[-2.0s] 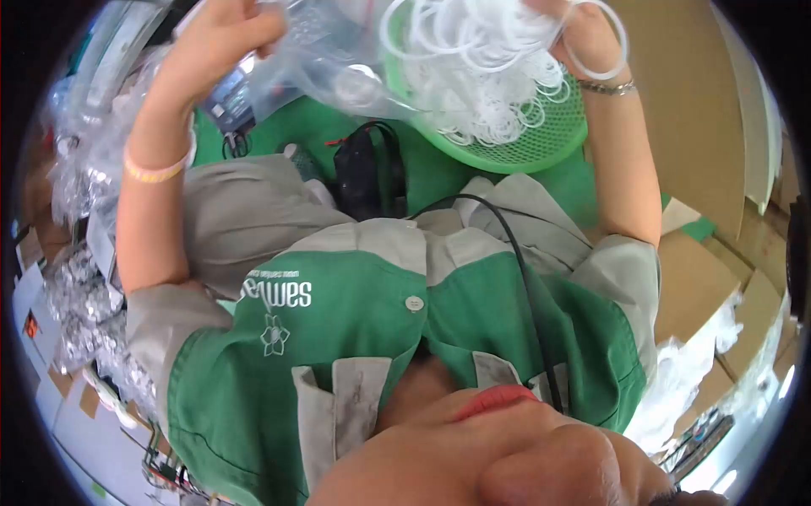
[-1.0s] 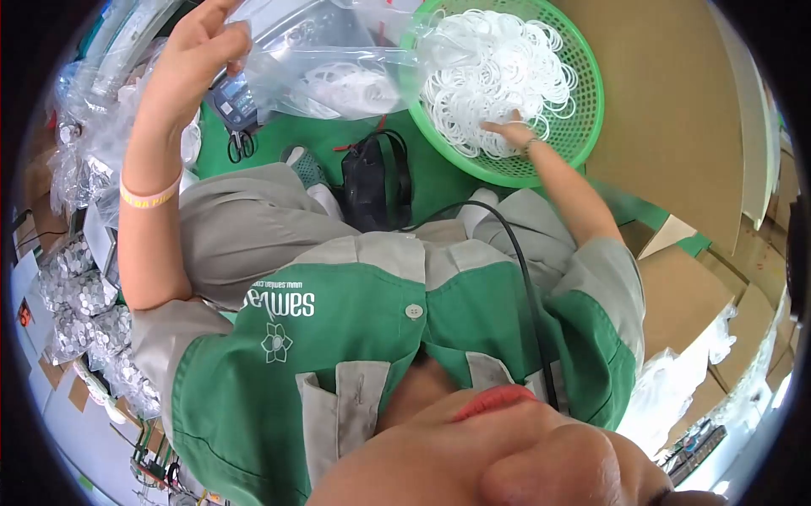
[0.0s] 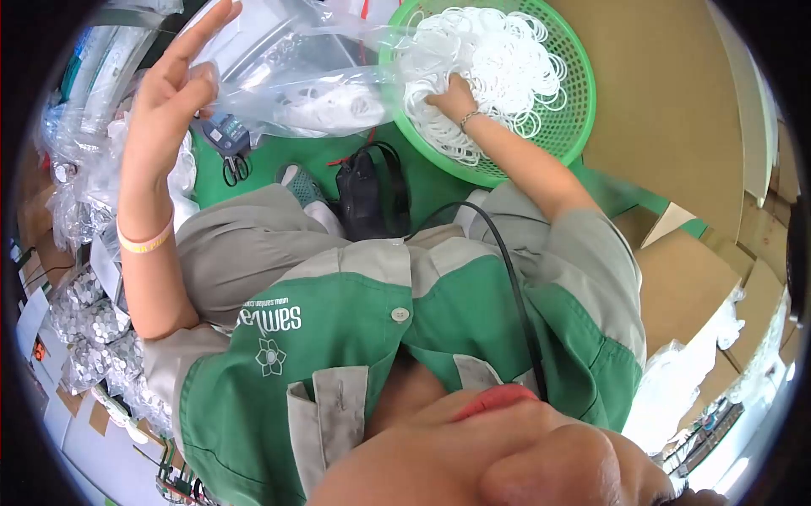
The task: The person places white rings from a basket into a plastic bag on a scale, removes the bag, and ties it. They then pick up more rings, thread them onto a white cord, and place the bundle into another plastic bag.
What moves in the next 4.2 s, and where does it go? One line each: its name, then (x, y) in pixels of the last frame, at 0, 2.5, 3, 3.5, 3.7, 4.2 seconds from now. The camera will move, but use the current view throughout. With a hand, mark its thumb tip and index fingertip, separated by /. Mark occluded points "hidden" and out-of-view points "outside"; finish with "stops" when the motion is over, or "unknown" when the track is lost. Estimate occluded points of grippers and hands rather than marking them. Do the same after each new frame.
clear plastic bag of white rings: (310, 95) hidden hidden (190, 67) (204, 60) (204, 60)

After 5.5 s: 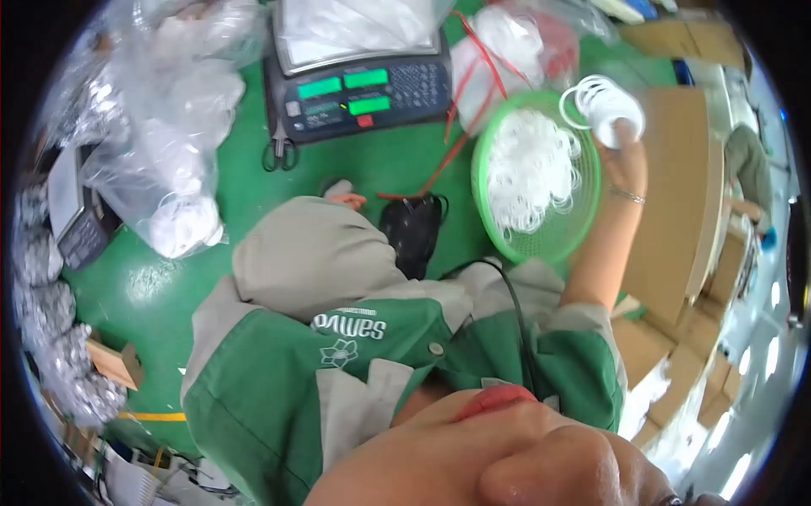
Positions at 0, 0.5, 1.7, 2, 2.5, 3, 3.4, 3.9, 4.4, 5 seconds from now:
clear plastic bag of white rings: (365, 22) (356, 4) (336, 29) stops
small stack of white rings: (606, 108) hidden outside outside (377, 130) (374, 128) (359, 123) (342, 112) (359, 135) (398, 167)
few white rings: hidden hidden hidden hidden hidden hidden (403, 89) (382, 98) hidden hidden
left hand: (359, 200)/(366, 199) (357, 182)/(367, 181) (350, 172)/(364, 172) (354, 196)/(363, 186) (368, 125)/(379, 128) (360, 126)/(366, 127) (350, 121)/(358, 123) (335, 112)/(344, 114) (353, 131)/(361, 133) (398, 159)/(404, 162)
right hand: (620, 118)/(613, 108) outside outside (481, 3)/outside (400, 127)/(403, 123) (415, 123)/(412, 121) (429, 81)/(425, 76) (404, 94)/(402, 88) outside (414, 179)/(406, 166)

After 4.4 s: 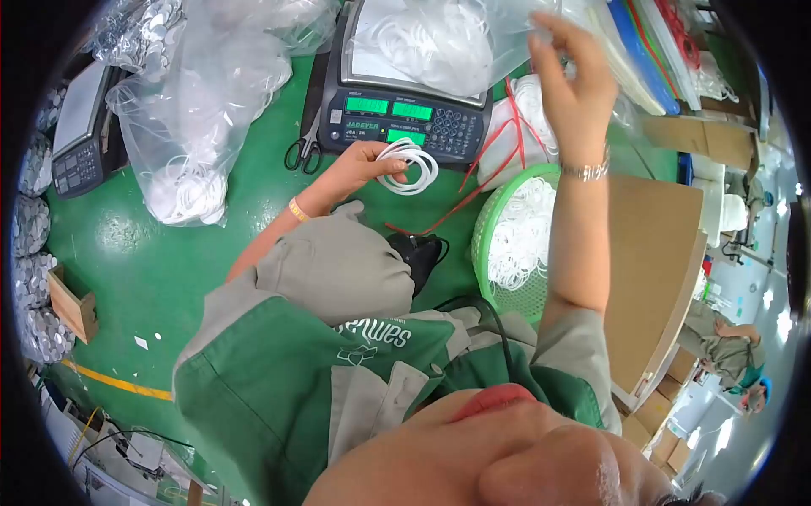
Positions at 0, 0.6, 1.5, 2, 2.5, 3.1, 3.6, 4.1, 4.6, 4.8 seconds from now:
clear plastic bag of white rings: (433, 40) (433, 40) hidden hidden hidden (194, 141) (256, 136) (190, 167) hidden hidden
clear plastic bag: hidden hidden hidden hidden hidden hidden (525, 140) (563, 145) (645, 286) (638, 326)
small stack of white rings: (407, 168) (439, 210) hidden hidden hidden (507, 146) (503, 133) (623, 173) (693, 289) (662, 360)
left hand: (405, 163)/(408, 167) (442, 203)/(443, 207) unknown
right hand: (534, 46)/(542, 19) (451, 226)/(446, 211) unknown

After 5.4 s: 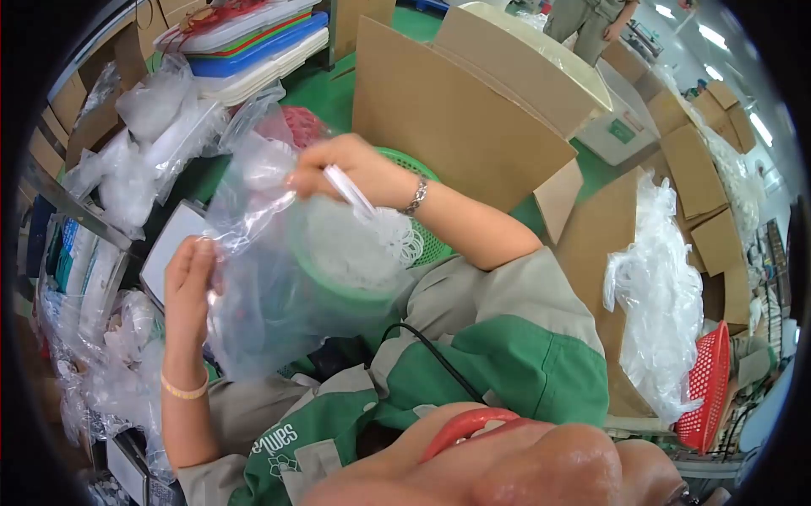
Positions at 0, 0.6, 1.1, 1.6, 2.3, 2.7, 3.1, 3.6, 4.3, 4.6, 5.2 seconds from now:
clear plastic bag: (291, 266) (224, 299) (253, 263) (232, 264) (244, 235) (247, 232) (238, 262) (250, 255) (255, 246) (259, 244) (273, 249)
small stack of white rings: (351, 192) (310, 236) (340, 165) hidden hidden hidden hidden hidden hidden hidden hidden
large handful of white rings: hidden hidden hidden hidden hidden hidden hidden (330, 217) (315, 246) (320, 231) (392, 157)
left hand: (210, 242)/(216, 266) (175, 259)/(165, 280) (191, 291)/(197, 282) (183, 261)/(179, 276) (190, 248)/(186, 250) (180, 253)/(190, 240) (172, 263)/(168, 267) (181, 264)/(191, 250) (200, 260)/(202, 239) (206, 254)/(209, 223) (248, 236)/(246, 197)
right hand: (292, 190)/(302, 191) (285, 252)/(268, 222) (299, 170)/(304, 170) (383, 217)/(389, 192) (363, 197)/(372, 195) (339, 224)/(345, 213) (404, 202)/(402, 191) (335, 218)/(334, 206) (322, 257)/(319, 235) (333, 237)/(331, 221) (396, 165)/(397, 153)

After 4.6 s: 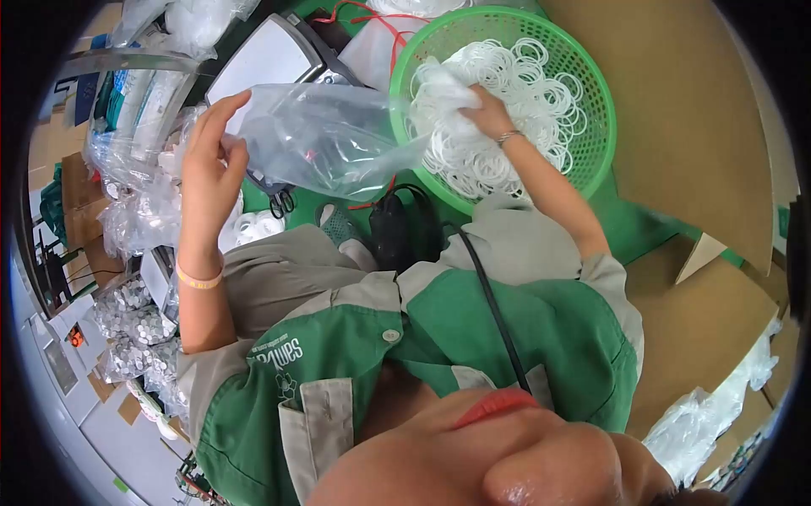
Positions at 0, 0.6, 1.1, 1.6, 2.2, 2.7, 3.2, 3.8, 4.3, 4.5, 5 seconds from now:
clear plastic bag: (323, 137) (344, 151) (359, 163) (355, 148) (343, 130) (341, 146) (319, 152) (270, 195) (320, 151) (306, 157) (312, 176)
black-handled scissors: (281, 202) (281, 202) (281, 202) (281, 202) (281, 202) (281, 202) (281, 202) (281, 202) (281, 202) (279, 199) (232, 234)
large handful of white rings: (446, 95) (590, 70) (374, 140) (361, 164) (358, 155) (357, 167) (336, 173) (273, 217) (318, 183) (306, 192) (317, 220)
left hand: (237, 141)/(246, 95) (304, 126)/(318, 55) (343, 120)/(343, 31) (286, 135)/(291, 61) (264, 133)/(267, 62) (265, 151)/(271, 76) (250, 158)/(254, 89) (232, 206)/(227, 126) (279, 210)/(269, 195) (303, 227)/(295, 218) (219, 246)/(225, 243)
right hand: (460, 110)/(466, 88) (592, 87)/(597, 68) (398, 166)/(379, 141) (531, 100)/(526, 100) (494, 113)/(506, 108) (474, 116)/(497, 93) (519, 127)/(532, 103) (518, 131)/(522, 102) (424, 162)/(403, 76) (388, 182)/(349, 116) (381, 212)/(394, 200)

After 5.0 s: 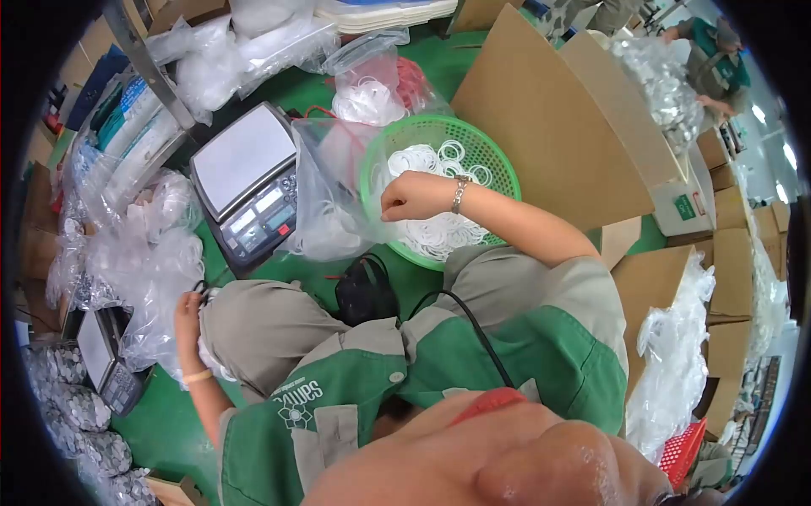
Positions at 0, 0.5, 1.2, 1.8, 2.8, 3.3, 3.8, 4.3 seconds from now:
clear plastic bag: (336, 196) (342, 198) (360, 179) (354, 186) (363, 179) (342, 190) stops
black-handled scissors: (204, 290) (388, 138) (430, 137) (329, 172) (362, 153) (556, 30) (584, 71) (575, 63)
large handful of white rings: (332, 234) (343, 226) (363, 211) hidden (355, 202) (340, 219) stops
left hand: (194, 294)/(199, 294) (355, 219)/(370, 199) (363, 166)/(351, 117) (327, 137)/(345, 132) (341, 147)/(349, 108) (323, 165)/(322, 136) (302, 170)/(295, 176) (291, 189)/(301, 173)
right hand: (389, 220)/(393, 217) (399, 172)/(349, 160) (420, 169)/(414, 177) (393, 166)/(377, 202) (399, 195)/(378, 187) (559, 23)/(540, 39) (590, 64)/(569, 63) (582, 57)/(561, 54)

